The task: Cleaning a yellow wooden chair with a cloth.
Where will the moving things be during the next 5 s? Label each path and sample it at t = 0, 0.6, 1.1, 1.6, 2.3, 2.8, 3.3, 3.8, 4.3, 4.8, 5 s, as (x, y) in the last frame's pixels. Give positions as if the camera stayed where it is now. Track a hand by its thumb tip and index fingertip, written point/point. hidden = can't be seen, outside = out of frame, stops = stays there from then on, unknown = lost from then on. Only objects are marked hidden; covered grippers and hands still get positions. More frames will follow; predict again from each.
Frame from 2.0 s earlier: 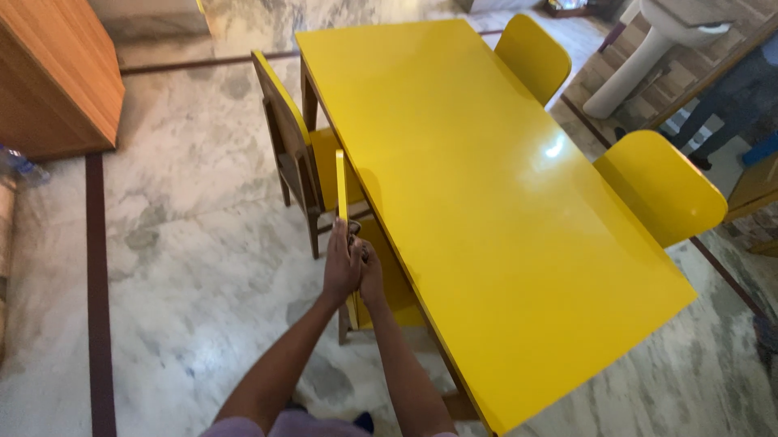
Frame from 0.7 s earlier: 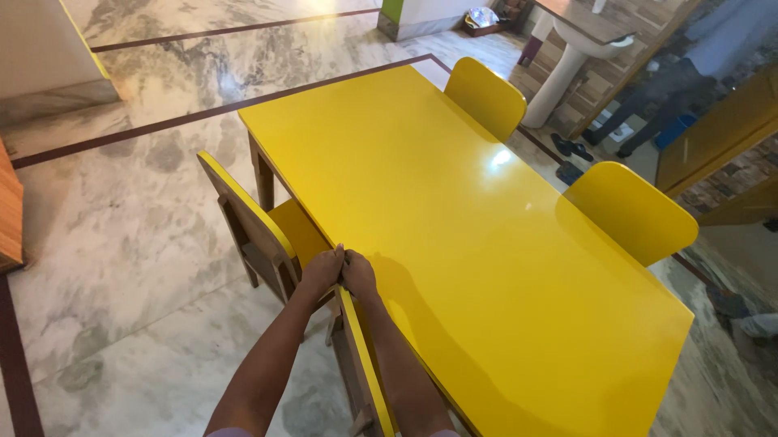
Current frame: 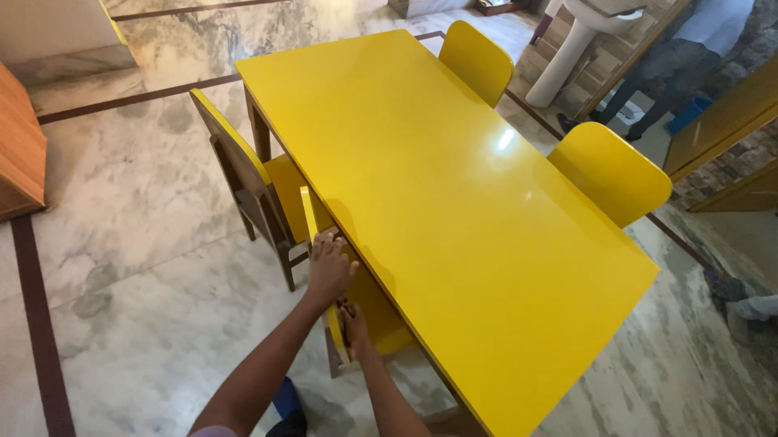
yellow wooden chair: (350, 297) (359, 295) (362, 304) (349, 302) (340, 302) (351, 334) (337, 334) (333, 330) (332, 318) (325, 319) (306, 335)
small dark patterned cloth: (344, 311) (351, 324) (357, 342) (351, 367) (355, 366) (357, 366) (334, 358) (337, 369) (329, 349) (327, 356) (303, 385)
left hand: (356, 263)/(336, 269) (363, 281)/(355, 289) (363, 291)/(355, 300) (362, 311)/(354, 316) (346, 316)/(344, 318) (349, 363)/(338, 368) (318, 366)/(293, 372) (321, 366)/(293, 361) (328, 365)/(309, 367) (320, 368)/(293, 369) (293, 394)/(257, 396)
right hand: (340, 305)/(338, 300) (350, 310)/(343, 305) (353, 321)/(349, 314) (349, 334)/(345, 328) (339, 321)/(331, 314) (343, 348)/(342, 354) (326, 357)/(321, 349) (330, 362)/(326, 356) (330, 357)/(326, 345) (329, 369)/(324, 361) (305, 400)/(300, 391)

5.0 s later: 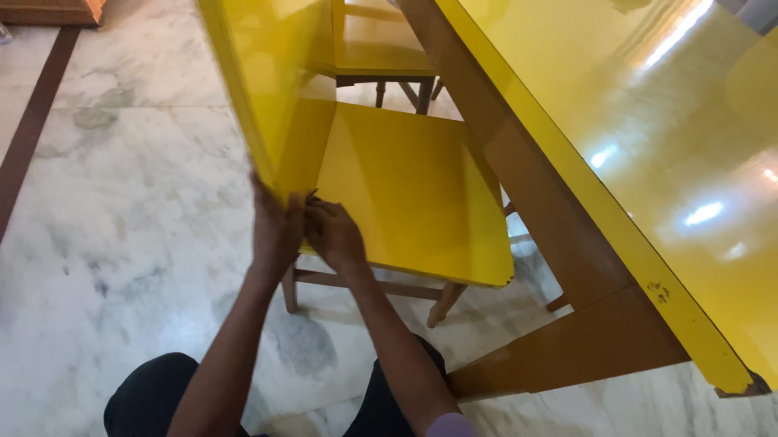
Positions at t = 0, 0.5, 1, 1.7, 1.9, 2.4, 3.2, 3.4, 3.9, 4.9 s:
yellow wooden chair: (340, 164) (243, 182) stops
small dark patterned cloth: (312, 203) (223, 250) (400, 222) (447, 240) (381, 225) (258, 231) (254, 141) (276, 139) (395, 157) (416, 127)
left hand: (296, 196)/(250, 168) (184, 263)/(102, 252) (318, 273)/(311, 242) (342, 297)/(330, 265) (347, 291)/(332, 251) (306, 267)/(301, 248) (305, 163)/(290, 136) (318, 165)/(311, 149) (424, 196)/(428, 174) (444, 157)/(444, 145)
right hand: (306, 223)/(305, 209) (228, 284)/(222, 272) (396, 240)/(392, 237) (438, 256)/(437, 239) (359, 243)/(375, 220) (345, 273)/(343, 255) (343, 262)/(344, 247) (354, 246)/(357, 234) (411, 255)/(426, 240) (401, 242)/(416, 226)

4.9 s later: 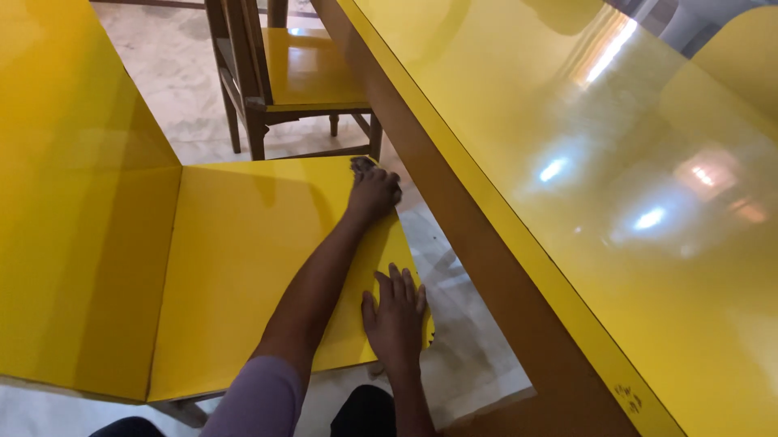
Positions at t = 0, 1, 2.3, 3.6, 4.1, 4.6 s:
small dark patterned cloth: (363, 168) (221, 220) (222, 174) (207, 232) (155, 223) (308, 199)
left hand: (397, 193)/(395, 181) (280, 211)/(257, 205) (265, 172)/(258, 174) (114, 376)/(81, 358) (187, 354)/(135, 322) (156, 365)/(120, 345)
right hand: (367, 294)/(380, 274) (375, 298)/(393, 276) (365, 322)/(380, 301) (226, 257)/(192, 236) (156, 231)/(147, 215) (302, 209)/(306, 192)

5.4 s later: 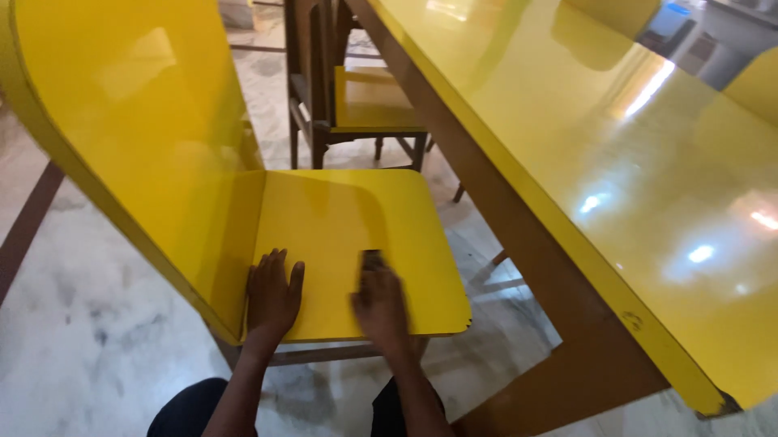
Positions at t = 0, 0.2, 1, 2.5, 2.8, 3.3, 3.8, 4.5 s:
yellow wooden chair: (267, 225) (267, 225) (267, 225) (211, 67) (204, 76) (215, 150) (180, 109) (196, 102)
small dark patterned cloth: (372, 261) (270, 255) (216, 208) (190, 7) outside (225, 117) (186, 49) (224, 159)
left hand: (301, 266)/(283, 251) (279, 270)/(265, 253) (283, 326)/(294, 305) (144, 48)/(147, 32) (143, 35)/(129, 8) (199, 56)/(191, 59) (166, 40)/(166, 28) (183, 39)/(176, 51)
right hand: (354, 294)/(367, 273) (273, 283)/(270, 269) (228, 278)/(232, 259) (166, 5)/outside outside (205, 112)/(210, 111) (195, 46)/(173, 44) (233, 140)/(215, 148)

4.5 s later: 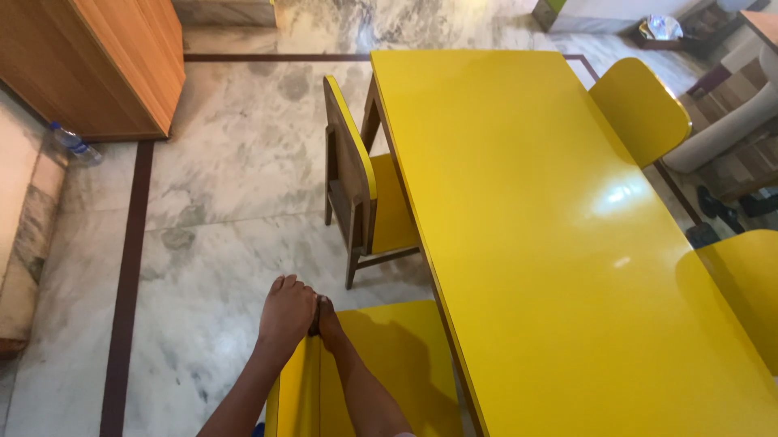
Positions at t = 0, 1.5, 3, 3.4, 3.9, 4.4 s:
yellow wooden chair: (334, 370) (391, 362) (395, 358) (421, 393) (444, 378) (444, 364)
small dark patterned cloth: (317, 311) (359, 316) (358, 346) (402, 404) (449, 420) (439, 398)
left hand: (311, 299)/(304, 300) (350, 320)/(354, 301) (346, 369)/(355, 343) outside/(410, 430) outside outside
right hand: (322, 294)/(308, 296) (351, 342)/(354, 320) (350, 379)/(351, 356) outside/(401, 419) outside outside/(446, 436)

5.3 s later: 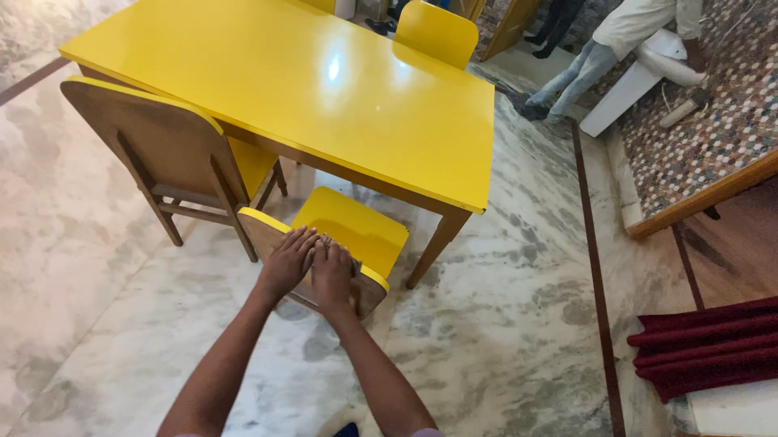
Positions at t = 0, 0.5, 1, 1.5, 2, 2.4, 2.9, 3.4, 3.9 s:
yellow wooden chair: (331, 252) (336, 247) (318, 228) (304, 225) (310, 234) (320, 232) (325, 240) (313, 238) (317, 235)
small dark patterned cloth: (326, 245) (341, 243) (344, 231) (271, 205) (323, 231) (368, 250) (377, 261) (372, 274) (365, 250)
left hand: (313, 253)/(315, 234) (327, 261)/(329, 233) (322, 254)/(329, 227) (259, 210)/(261, 196) (327, 240)/(324, 234) (365, 254)/(362, 250) (364, 243)/(355, 245) (364, 250)/(353, 255) (366, 233)/(360, 244)
right hand: (316, 255)/(319, 242) (332, 237)/(343, 239) (339, 221)/(348, 228) (271, 203)/(281, 203) (317, 237)/(330, 223) (367, 253)/(370, 244) (372, 261)/(383, 255) (377, 264)/(381, 263) (382, 241)/(366, 247)

